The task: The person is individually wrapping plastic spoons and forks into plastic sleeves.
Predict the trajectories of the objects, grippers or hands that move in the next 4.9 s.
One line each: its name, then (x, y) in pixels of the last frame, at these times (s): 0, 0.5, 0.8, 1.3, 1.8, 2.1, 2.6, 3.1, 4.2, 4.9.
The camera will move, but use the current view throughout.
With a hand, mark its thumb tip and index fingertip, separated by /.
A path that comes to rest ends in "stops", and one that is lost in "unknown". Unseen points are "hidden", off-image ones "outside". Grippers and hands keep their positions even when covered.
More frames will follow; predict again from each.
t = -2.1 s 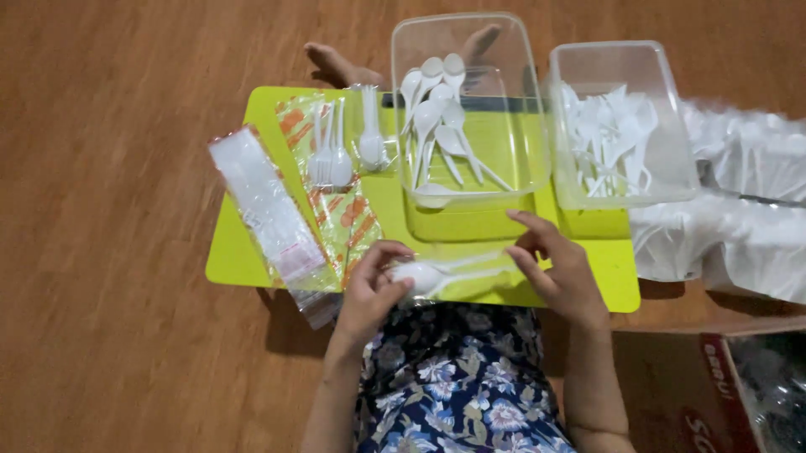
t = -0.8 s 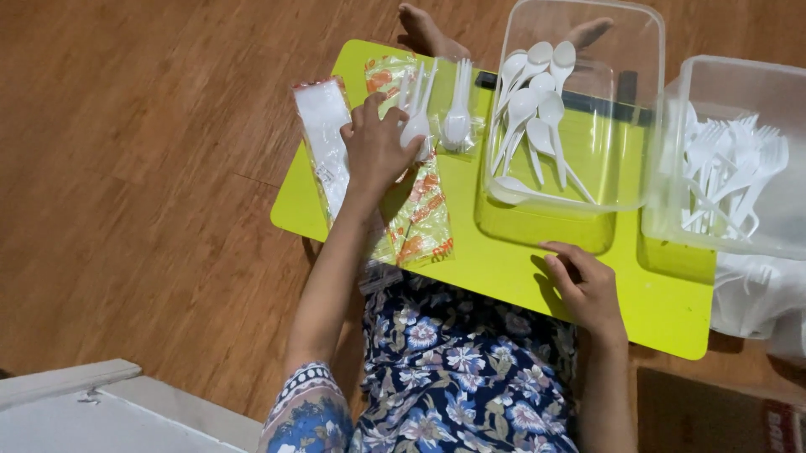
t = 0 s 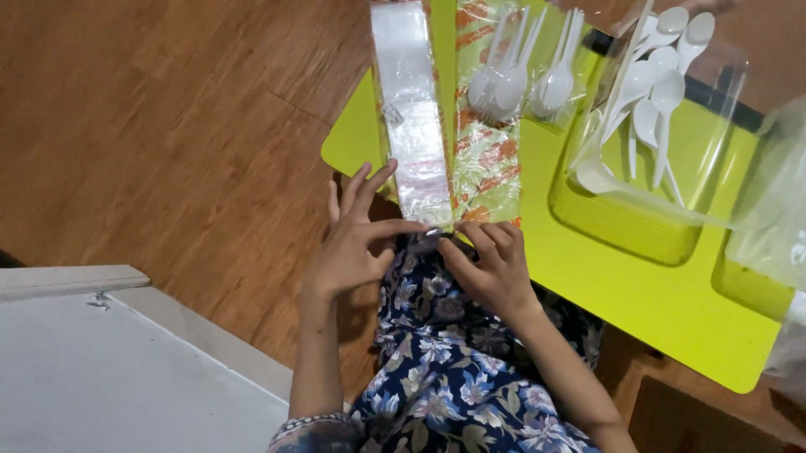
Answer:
clear plastic sleeve: (416, 132) (451, 244) (552, 331) (590, 334) (607, 304) (605, 303) (614, 325) (611, 326) (602, 331) (601, 320)
white plastic fork: hidden hidden hidden hidden hidden outside (736, 302) (734, 301) (666, 312) (645, 273)
left hand: (389, 245)/(425, 228) (429, 206)/(428, 205) (415, 214)/(423, 209) (630, 315)/(662, 279) (650, 285)/(648, 271) (647, 282)/(640, 270) (652, 315)/(654, 308) (650, 312)/(652, 306) (640, 320)/(642, 307) (628, 299)/(617, 283)
right hand: (442, 244)/(442, 242) (473, 270)/(475, 275) (671, 414)/(669, 397) (647, 301)/(665, 290) (787, 226)/(801, 209) outside (734, 297)/outside (764, 294)/outside (691, 299)/(715, 272) (656, 253)/(680, 228)

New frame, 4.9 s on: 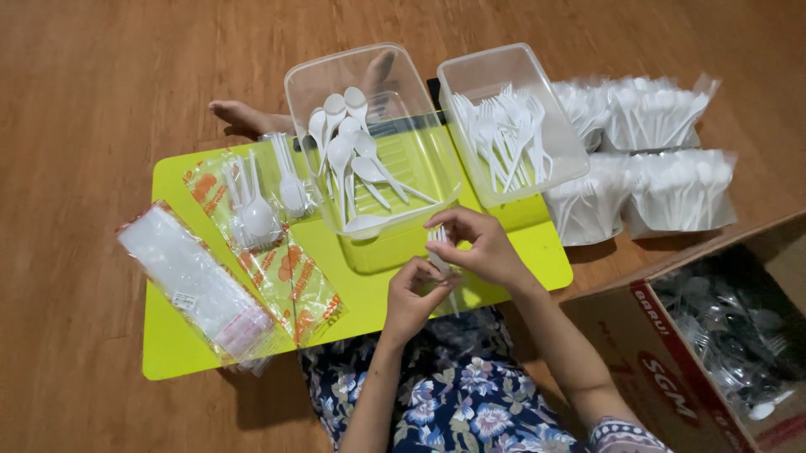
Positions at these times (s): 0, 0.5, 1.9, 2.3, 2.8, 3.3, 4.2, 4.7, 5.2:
clear plastic sleeve: (453, 315) (437, 312) (453, 317) (454, 317) (454, 318) (458, 321) (462, 323) (465, 320) (473, 315)
white plastic fork: (445, 264) (436, 264) (467, 286) (469, 286) (465, 290) (468, 296) (468, 315) (473, 315) (478, 314)
white plastic spoon: hidden (359, 163) (500, 224) (496, 224) (464, 261) (453, 293) (455, 312) (462, 312) (469, 311)
left hand: (456, 286)/(442, 281) (449, 279)/(434, 272) (473, 293)/(464, 285) (472, 294)/(458, 290) (471, 293)/(455, 264) (472, 294)/(451, 243) (470, 294)/(457, 278) (473, 296)/(470, 277) (474, 318)/(453, 243)
right hand: (432, 250)/(431, 224) (362, 165)/(359, 156) (535, 198)/(526, 197) (526, 195)/(520, 199) (481, 241)/(482, 212) (471, 276)/(470, 239) (472, 278)/(473, 273) (487, 269)/(488, 268) (477, 288)/(481, 285)

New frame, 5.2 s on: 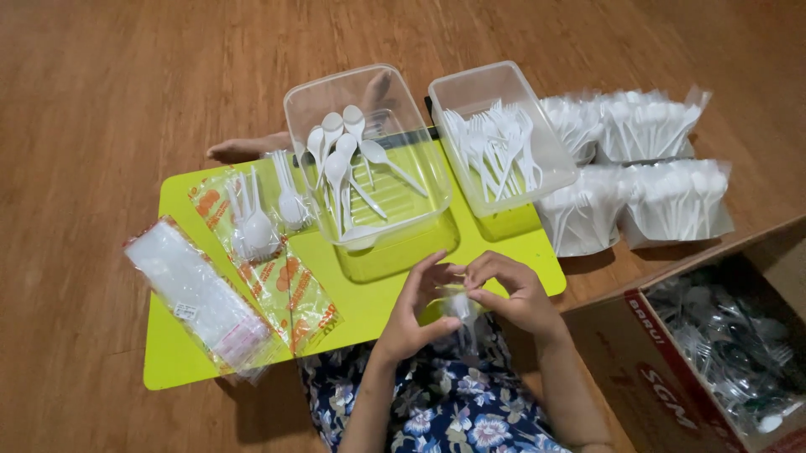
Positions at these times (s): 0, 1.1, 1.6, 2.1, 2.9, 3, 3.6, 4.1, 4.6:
clear plastic sleeve: (465, 322) (449, 313) (450, 318) (455, 312) (440, 320) (439, 317) (425, 298) (395, 318) (350, 306)
white plastic fork: (470, 321) (454, 314) (455, 317) (460, 312) (444, 320) (443, 317) (428, 298) (397, 318) (353, 307)
white plastic spoon: (461, 318) (444, 312) (445, 315) (450, 309) (437, 319) (435, 316) (422, 296) (391, 316) (345, 304)
left hand: (466, 325)/(445, 251) (443, 276)/(445, 273) (439, 277)/(422, 267) (448, 303)/(442, 265) (431, 319)/(433, 304) (431, 316)/(434, 301) (431, 317)/(418, 283) (403, 322)/(399, 295) (320, 332)/(316, 322)
right hand: (469, 295)/(472, 292) (453, 280)/(457, 273) (461, 278)/(475, 256) (468, 281)/(463, 269) (457, 314)/(456, 303) (457, 309)/(455, 302) (434, 278)/(421, 266) (395, 304)/(380, 273) (462, 298)/(453, 240)

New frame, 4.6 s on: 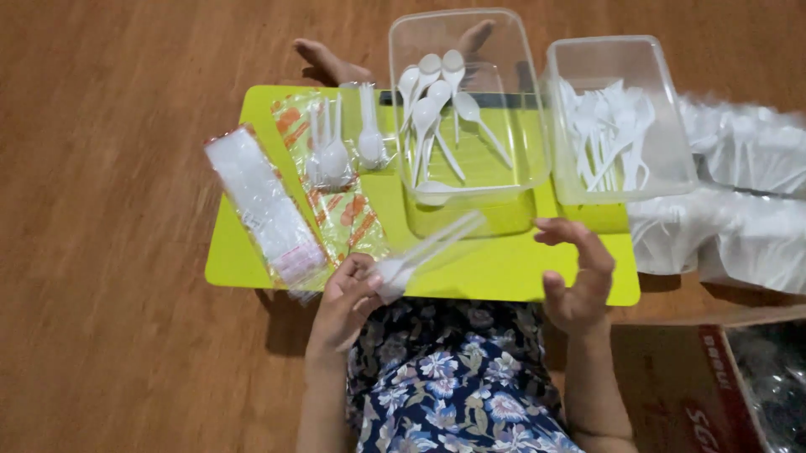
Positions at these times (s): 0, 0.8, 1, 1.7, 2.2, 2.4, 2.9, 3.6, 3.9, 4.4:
clear plastic sleeve: (422, 258) (326, 138) (328, 137) (336, 141) stops
white plastic fork: (424, 260) (328, 138) (330, 137) (337, 141) (345, 144) stops
white plastic spoon: (417, 255) (323, 141) (325, 140) (333, 144) stops
clear plastic sleeve: hidden hidden hidden hidden hidden hidden (270, 209) (272, 205) (275, 231) (438, 321)
left hand: (378, 276)/(374, 265) (327, 160)/(312, 145) (327, 161)/(303, 146) (331, 166)/(329, 146) (329, 289)/(304, 255) (326, 322)/(306, 278) (328, 295)/(323, 284) (328, 291)/(326, 280) (328, 284)/(326, 278) (326, 316)/(321, 262)
right hand: (546, 282)/(547, 220) (499, 250)/(511, 217) (494, 250)/(507, 217) (488, 254)/(496, 221) (372, 303)/(365, 277) (341, 308)/(314, 278) (329, 290)/(324, 281) (324, 291)/(318, 285) (338, 301)/(334, 300) (528, 299)/(537, 287)

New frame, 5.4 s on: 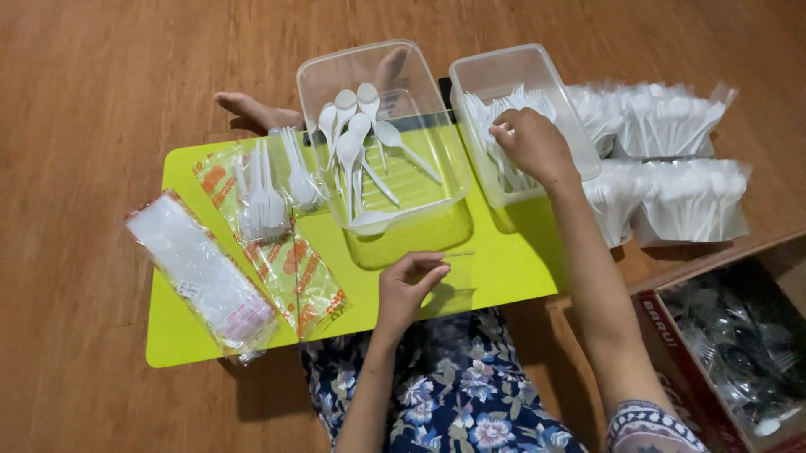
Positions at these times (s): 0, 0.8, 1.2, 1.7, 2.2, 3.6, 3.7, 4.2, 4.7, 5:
clear plastic sleeve: (450, 299) (450, 304) (450, 306) (454, 316) (453, 316) (454, 316) (455, 316) (455, 316) (456, 309) (456, 309)
white plastic fork: hidden (523, 138) (588, 112) (486, 222) (474, 234) (462, 262) (457, 273) (463, 291) (457, 283) (458, 284)
white plastic spoon: hidden hidden hidden (371, 173) (371, 173) (371, 173) (371, 173) (371, 173) (371, 173) (393, 162)
left hand: (448, 272)/(440, 256) (448, 272)/(440, 263) (449, 275)/(444, 269) (454, 286)/(448, 279) (456, 287)/(448, 281) (452, 285)/(444, 279) (449, 282)/(441, 275) (451, 280)/(442, 271) (440, 275)/(434, 266) (441, 275)/(436, 267)
right hand: (498, 132)/(498, 128) (517, 155)/(520, 141) (556, 125)/(573, 114) (477, 246)/(474, 222) (469, 259)/(472, 214) (458, 264)/(482, 195) (454, 270)/(458, 214) (454, 201)/(443, 186) (405, 205)/(394, 191) (407, 170)/(409, 164)

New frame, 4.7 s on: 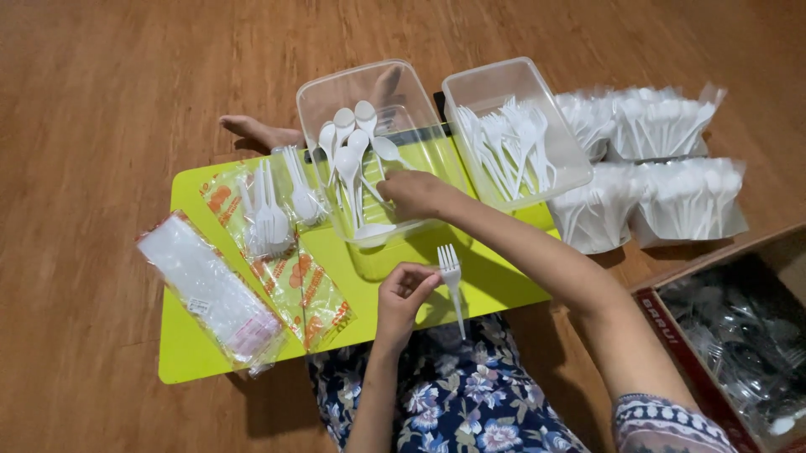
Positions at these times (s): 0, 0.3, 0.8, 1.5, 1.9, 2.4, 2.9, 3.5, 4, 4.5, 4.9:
clear plastic sleeve: (453, 312) (454, 312) (454, 315) (445, 333) (446, 334) (435, 345) (434, 346) (447, 340) (452, 331) stops
white plastic fork: (453, 287) (455, 288) (457, 290) (458, 312) (460, 314) (454, 329) (451, 332) (462, 322) (462, 319) (450, 316) (456, 323)
white plastic spoon: (365, 180) (383, 172) (488, 164) (486, 261) (481, 244) (508, 268) (501, 265) (499, 254) (461, 291) (456, 310) (453, 322)
left hand: (437, 280)/(430, 272) (437, 280)/(432, 273) (442, 283)/(436, 276) (458, 296)/(453, 288) (460, 297)/(454, 291) (465, 309)/(457, 304) (464, 312)/(456, 307) (461, 295)/(453, 287) (457, 290)/(448, 278) (445, 284)/(442, 279) (452, 292)/(449, 282)
right hand: (400, 214)/(389, 201) (400, 180)/(401, 174) (479, 220)/(493, 216) (457, 277)/(463, 271) (454, 277)/(459, 268) (489, 254)/(513, 213) (530, 256)/(534, 226) (522, 241)/(520, 210) (460, 275)/(462, 247) (458, 276)/(454, 270) (462, 275)/(458, 272)

